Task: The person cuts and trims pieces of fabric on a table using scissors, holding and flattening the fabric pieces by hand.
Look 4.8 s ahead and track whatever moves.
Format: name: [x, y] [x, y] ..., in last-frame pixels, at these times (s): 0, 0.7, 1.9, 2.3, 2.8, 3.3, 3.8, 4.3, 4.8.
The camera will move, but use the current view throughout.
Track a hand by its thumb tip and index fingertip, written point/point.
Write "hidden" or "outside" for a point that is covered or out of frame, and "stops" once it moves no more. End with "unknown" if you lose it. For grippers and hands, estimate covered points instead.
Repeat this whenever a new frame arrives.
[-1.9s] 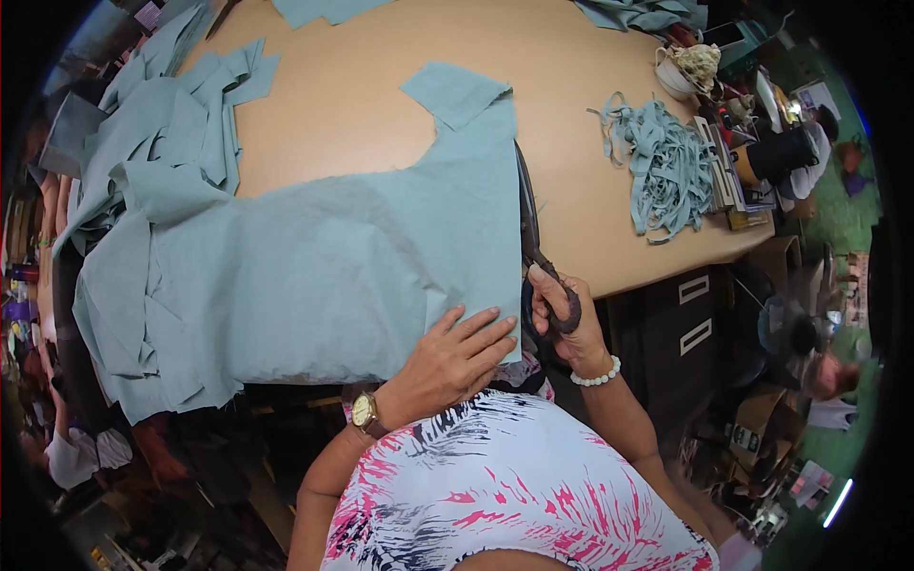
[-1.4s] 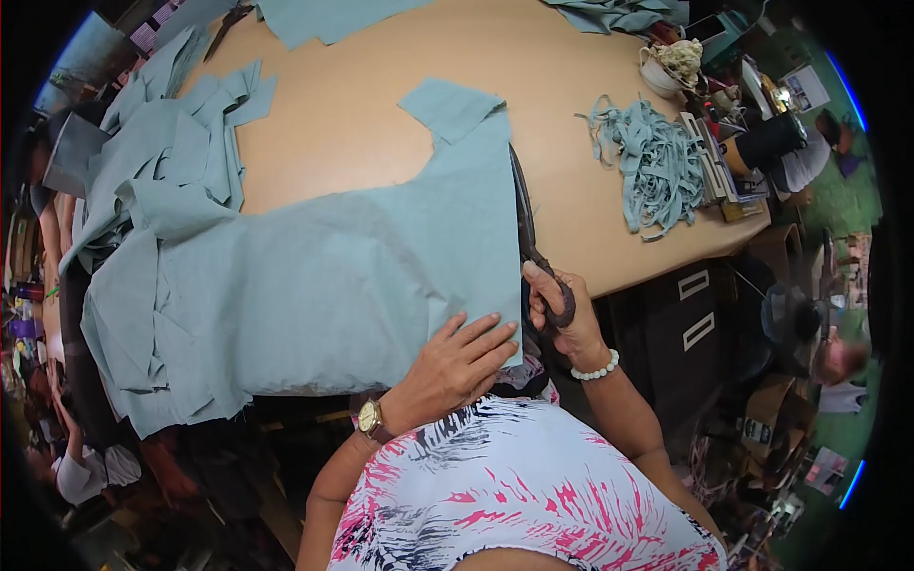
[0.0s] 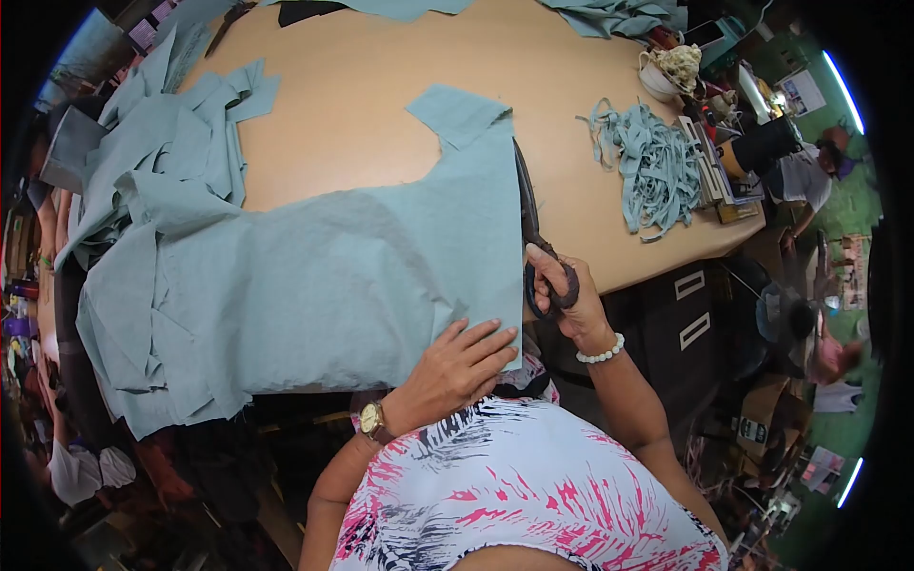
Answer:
large dark tailor's scissors: [531, 231] [528, 183] [513, 249] [508, 238] [508, 228] [509, 237] [501, 254] [498, 250] [496, 234]
large light teal fabric piece: [374, 285] [407, 241] [408, 246] [414, 250] [417, 272] [419, 272] [406, 273] [408, 270] [419, 276]
left hand: [493, 378]/[511, 349] [422, 104]/[409, 88] [444, 150]/[410, 86] [451, 168]/[402, 74] [453, 202]/[415, 97] [459, 208]/[419, 98] [428, 201]/[401, 125] [425, 194]/[367, 109] [431, 209]/[373, 120]
right hand: [534, 247]/[538, 276] [528, 263]/[548, 268] [540, 329]/[550, 327] [553, 339]/[531, 327] [548, 333]/[525, 317] [523, 338]/[527, 324] [506, 347]/[525, 339] [529, 352]/[517, 336] [523, 339]/[505, 321]

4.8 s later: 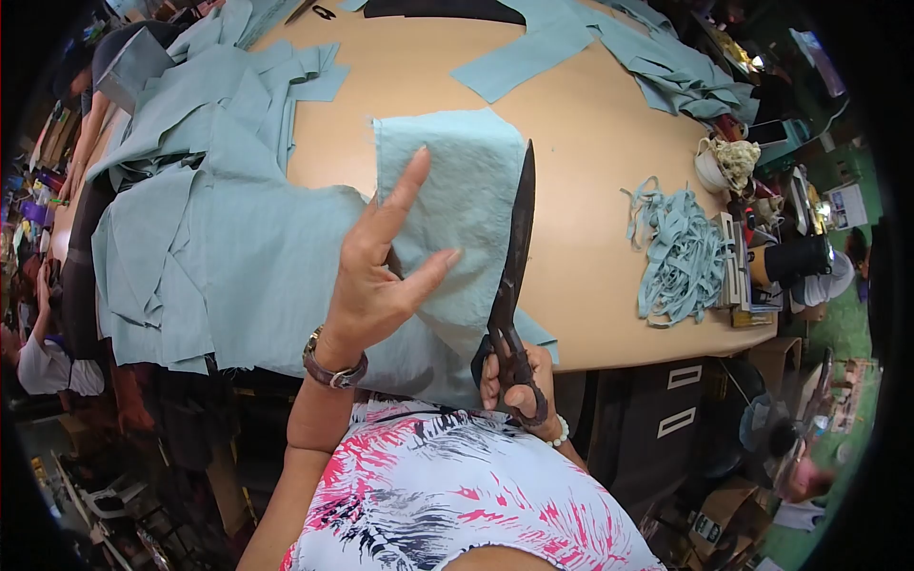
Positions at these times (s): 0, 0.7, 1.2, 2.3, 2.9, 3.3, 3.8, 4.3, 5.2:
large dark tailor's scissors: [507, 293] [506, 296] [497, 309] [500, 285] [508, 276] [512, 259] [509, 258] [555, 207] [370, 135]
large light teal fabric piece: [421, 317] [420, 318] [402, 305] [412, 317] [424, 320] [431, 327] [430, 313] [381, 289] [376, 290]
thin teal fabric strip: hidden hidden hidden hidden hidden hidden hidden [455, 234] [479, 233]
left hand: [452, 256]/[419, 157] [451, 257]/[422, 162] [442, 233]/[425, 142] [452, 256]/[435, 166] [454, 268]/[443, 180] [454, 285]/[446, 199] [447, 275]/[438, 191] [272, 228]/[291, 174] [261, 249]/[285, 204]
right hand: [500, 399]/[492, 374] [480, 379]/[490, 377] [484, 400]/[490, 388] [481, 372]/[485, 365] [490, 378]/[486, 351] [494, 357]/[489, 334] [471, 337]/[488, 341] [544, 268]/[568, 271] [477, 250]/[480, 194]

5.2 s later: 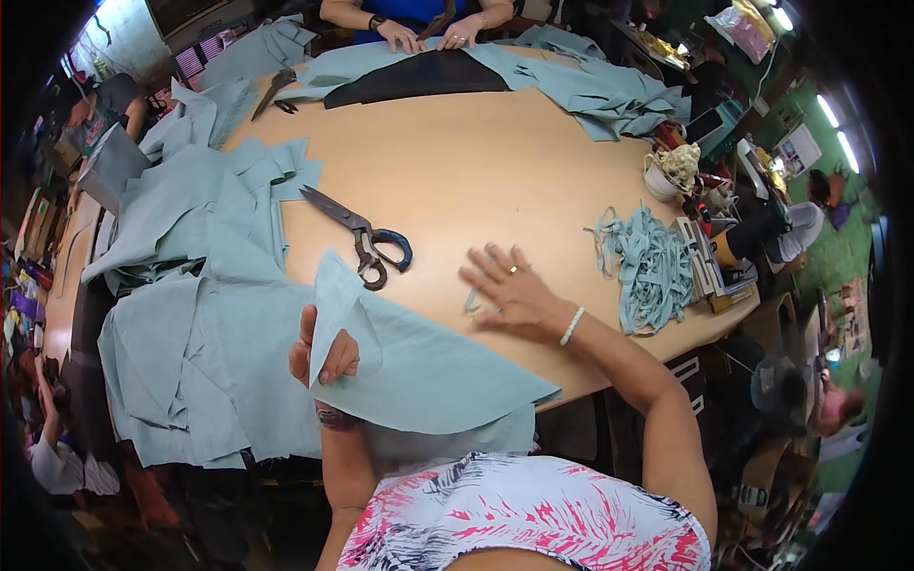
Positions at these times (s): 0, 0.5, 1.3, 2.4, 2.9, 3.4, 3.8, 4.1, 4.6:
large dark tailor's scissors: [360, 231] [360, 231] [360, 231] [360, 231] [360, 231] [360, 231] [358, 229] [488, 229] [617, 395]
large light teal fabric piece: [400, 368] [402, 371] [385, 381] [389, 367] [325, 356] [303, 369] [294, 373] [298, 376] [327, 382]
thin teal fabric strip: [471, 301] [511, 199] hidden hidden hidden hidden hidden hidden hidden
left hand: [290, 349]/[307, 308] [291, 333]/[310, 289] [394, 330]/[386, 278] [278, 376]/[263, 375] [173, 297]/[172, 283] [229, 254]/[230, 225] [422, 412]/[395, 363] [414, 386]/[404, 345] [546, 348]/[549, 324]
right hand: [472, 316]/[464, 266] [535, 202]/[538, 181] [421, 250]/[417, 251] [593, 159]/[586, 151] [580, 227]/[580, 204] [440, 263]/[433, 245] [379, 261]/[385, 250] [515, 285]/[528, 277] [625, 437]/[635, 439]

